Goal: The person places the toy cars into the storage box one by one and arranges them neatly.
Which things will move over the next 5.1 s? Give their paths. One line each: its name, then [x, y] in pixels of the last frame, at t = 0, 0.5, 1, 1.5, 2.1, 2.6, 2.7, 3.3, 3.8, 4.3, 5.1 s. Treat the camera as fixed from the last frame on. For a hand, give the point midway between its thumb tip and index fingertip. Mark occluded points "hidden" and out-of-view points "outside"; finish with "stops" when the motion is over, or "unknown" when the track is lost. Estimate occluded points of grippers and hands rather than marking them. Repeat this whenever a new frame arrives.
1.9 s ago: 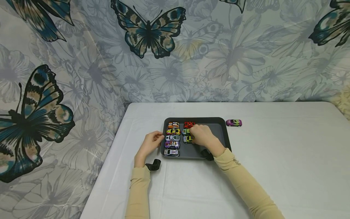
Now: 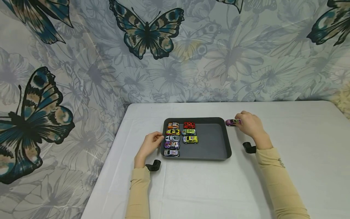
purple and green toy car: [234, 122] [233, 123] [233, 123] [233, 122] [236, 121] [233, 117] [231, 118] [216, 126] [204, 135] [195, 142] [190, 146]
right hand: [242, 122] [242, 122] [242, 123] [243, 123] [246, 122] [243, 119] [241, 119] [226, 128] [213, 137] [204, 143] [199, 147]

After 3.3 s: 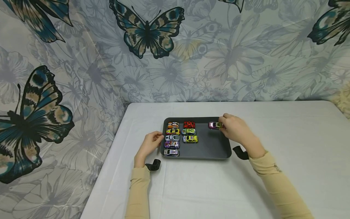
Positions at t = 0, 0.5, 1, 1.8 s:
purple and green toy car: [216, 125] [204, 135] [195, 142] [190, 146]
right hand: [226, 127] [213, 137] [204, 143] [199, 146]

